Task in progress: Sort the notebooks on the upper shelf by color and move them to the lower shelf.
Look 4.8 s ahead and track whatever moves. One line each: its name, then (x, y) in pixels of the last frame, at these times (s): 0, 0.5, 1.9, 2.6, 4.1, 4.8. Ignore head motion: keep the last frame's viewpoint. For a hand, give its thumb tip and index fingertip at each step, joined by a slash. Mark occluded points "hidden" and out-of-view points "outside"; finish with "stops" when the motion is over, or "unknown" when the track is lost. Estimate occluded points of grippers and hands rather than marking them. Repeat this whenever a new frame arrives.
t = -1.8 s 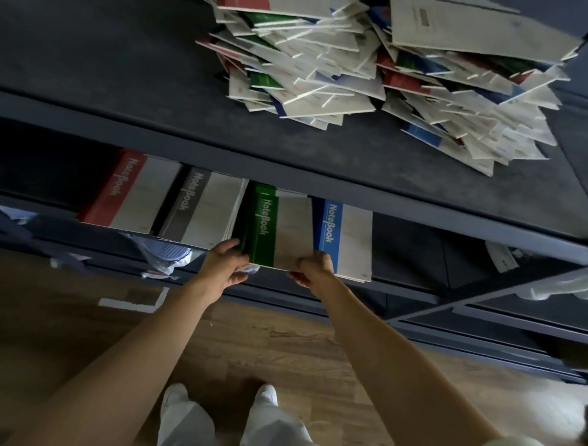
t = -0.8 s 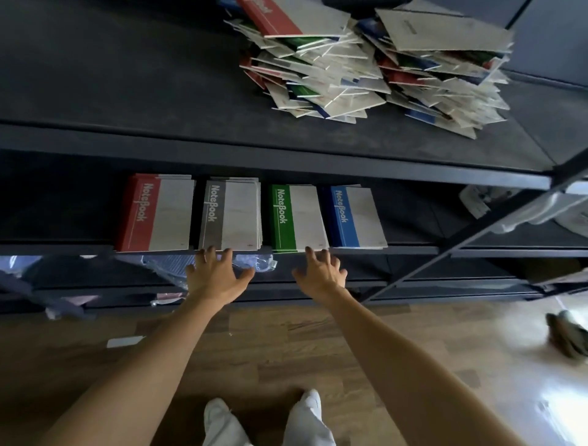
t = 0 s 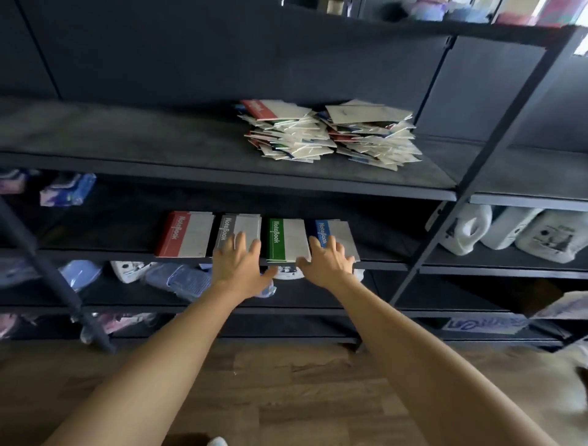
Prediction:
red and white notebook: (274, 110) (274, 110) (235, 98) (220, 106) (173, 105) (179, 99)
blue and white notebook: hidden hidden (280, 102) (271, 93) (209, 107) (186, 89)
green and white notebook: hidden hidden hidden (264, 117) (267, 95) (217, 120)
left hand: (276, 262)/(256, 236) (274, 188)/(251, 160) (236, 108)/(242, 113) (213, 108)/(210, 106) (198, 113)/(195, 107) (208, 117)/(210, 116)
right hand: (299, 257)/(312, 238) (289, 186)/(303, 168) (234, 115)/(235, 122) (277, 105)/(268, 91) (267, 99)/(266, 96) (224, 114)/(230, 116)

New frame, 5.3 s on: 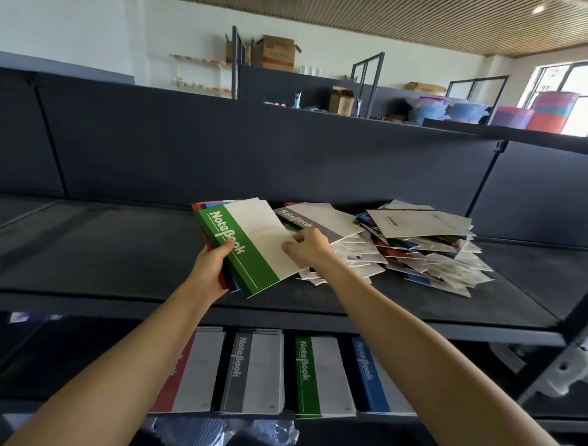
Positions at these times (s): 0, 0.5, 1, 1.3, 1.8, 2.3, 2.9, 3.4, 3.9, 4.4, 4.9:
red and white notebook: (199, 208) (185, 229) (201, 214) (208, 262) (224, 392) outside (129, 423) (125, 399) (141, 396) (199, 422) (227, 401)
blue and white notebook: (214, 204) (199, 223) (216, 212) (225, 298) outside outside outside (130, 420) (140, 419) (210, 445) (264, 421)
green and white notebook: (253, 244) (249, 257) (254, 256) (211, 272) (242, 441) outside (184, 440) (179, 410) (192, 415) (271, 442) (324, 397)
gray and white notebook: (319, 221) (318, 219) (286, 222) (262, 279) (309, 440) outside (258, 419) (256, 377) (259, 359) stops
left hand: (236, 241)/(235, 235) (234, 257)/(228, 248) (238, 250)/(238, 242) (250, 296)/(245, 277) outside/(272, 441) outside outside (151, 434)/(152, 415) (156, 443)/(163, 421) outside outside/(250, 428)
right hand: (287, 243)/(289, 249) (314, 239)/(316, 231) (294, 241)/(287, 236) (268, 325)/(266, 317) outside outside outside (279, 416)/(276, 413) (251, 425)/(249, 432) outside (358, 438)/(350, 426)

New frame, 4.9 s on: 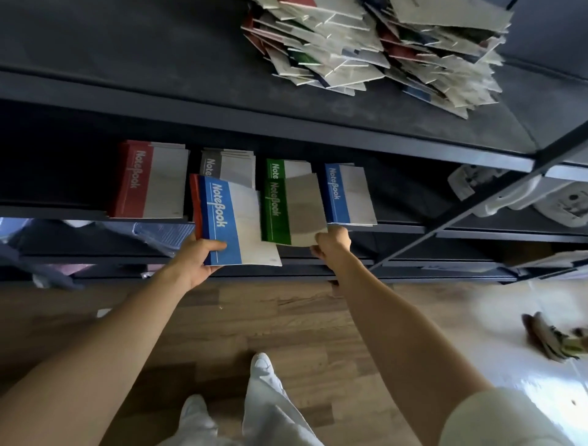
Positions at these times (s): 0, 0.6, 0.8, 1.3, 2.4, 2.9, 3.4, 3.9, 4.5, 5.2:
red and white notebook: (197, 207) (212, 196) (216, 197) (219, 189) (265, 191) (339, 218) (325, 220) (293, 207) (169, 191) (130, 181)
blue and white notebook: (236, 222) (241, 214) (243, 217) (245, 207) (294, 205) (363, 207) (349, 196) stops
green and white notebook: (294, 210) (291, 192) (291, 193) (294, 183) stops
left hand: (228, 246)/(223, 228) (236, 234)/(228, 217) (238, 235)/(229, 220) (242, 225)/(235, 209) (274, 226)/(267, 205) (318, 237)/(309, 224) (303, 240)/(294, 227) (274, 228)/(268, 212) (171, 227)/(154, 198) (128, 211)/(107, 207)
right hand: (321, 238)/(315, 230) (319, 217)/(314, 219) (316, 218)/(317, 224) (269, 225)/(278, 225) (312, 234)/(316, 224) (382, 229)/(384, 222) (371, 217)/(381, 214) (314, 238)/(311, 232) (212, 222)/(214, 217) (182, 217)/(192, 198)

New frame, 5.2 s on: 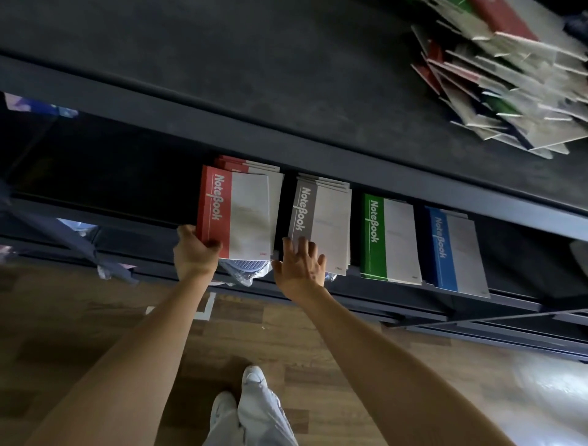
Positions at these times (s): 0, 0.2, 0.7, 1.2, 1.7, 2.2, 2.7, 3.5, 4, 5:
red and white notebook: (524, 20) (524, 20) (524, 20) (524, 20) (524, 20) (524, 20) (524, 20) outside outside outside
green and white notebook: hidden hidden hidden hidden hidden (449, 8) (449, 8) (449, 8) outside outside
left hand: (219, 240)/(199, 232) (226, 232)/(198, 226) (248, 266)/(218, 227) (267, 315)/(228, 261) outside/(477, 358) outside (537, 56)/outside outside outside outside
right hand: (275, 256)/(286, 234) (274, 254)/(285, 231) (258, 269)/(280, 238) (292, 311)/(317, 268) outside outside (545, 62)/(561, 38) outside/(511, 9) outside (431, 6)/outside

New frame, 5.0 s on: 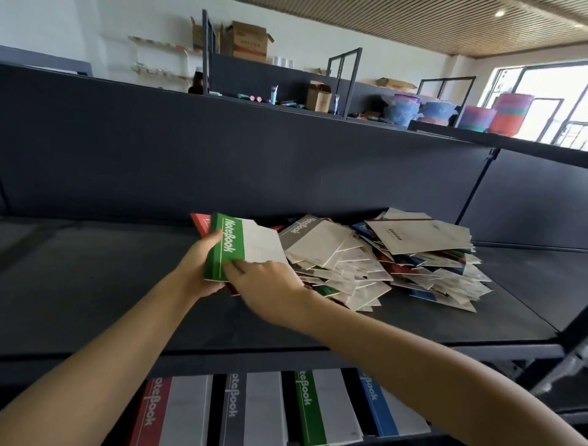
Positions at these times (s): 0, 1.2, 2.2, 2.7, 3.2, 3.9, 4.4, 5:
red and white notebook: (202, 225) (176, 235) (145, 263) (171, 330) outside outside outside outside
green and white notebook: (248, 248) (193, 239) (165, 263) (196, 324) outside outside outside outside
gray and white notebook: (314, 239) (230, 255) (160, 305) outside outside outside outside outside
red and white notebook: hidden (310, 232) (222, 277) (263, 335) outside outside (169, 425) (169, 410)
left hand: (226, 234)/(242, 241) (209, 257)/(209, 259) (176, 278)/(184, 281) (216, 374)/(235, 379) outside outside outside outside
right hand: (245, 278)/(226, 257) (275, 242)/(275, 234) (255, 285)/(258, 291) (298, 376)/(306, 373) outside outside outside/(201, 444) outside/(200, 432)

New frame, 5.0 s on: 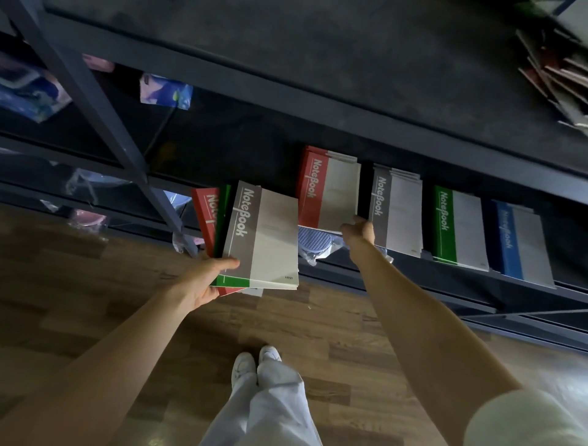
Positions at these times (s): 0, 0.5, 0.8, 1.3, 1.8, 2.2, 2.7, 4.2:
red and white notebook: (206, 214) (281, 209) (322, 213) (324, 211) (319, 241) (353, 245) (429, 264) (388, 234)
green and white notebook: (223, 219) (294, 216) (331, 227) (357, 230) (349, 253) (382, 258) (445, 258) (467, 229)
gray and white notebook: (262, 235) (336, 235) (382, 238) (411, 212) (402, 207) (405, 203) stops
red and white notebook: (329, 191) (333, 176) stops
left hand: (242, 263)/(234, 252) (312, 264)/(310, 247) (344, 246)/(347, 245) (361, 259)/(353, 242) (359, 285)/(347, 266) (391, 295)/(374, 272) (452, 296)/(441, 278) (388, 267)/(371, 236)
right hand: (347, 230)/(353, 216) (348, 261)/(354, 258) (405, 266)/(412, 251) (432, 248)/(438, 235) (423, 246)/(416, 237) (416, 299)/(419, 299) (487, 304)/(481, 290) (428, 254)/(428, 236)

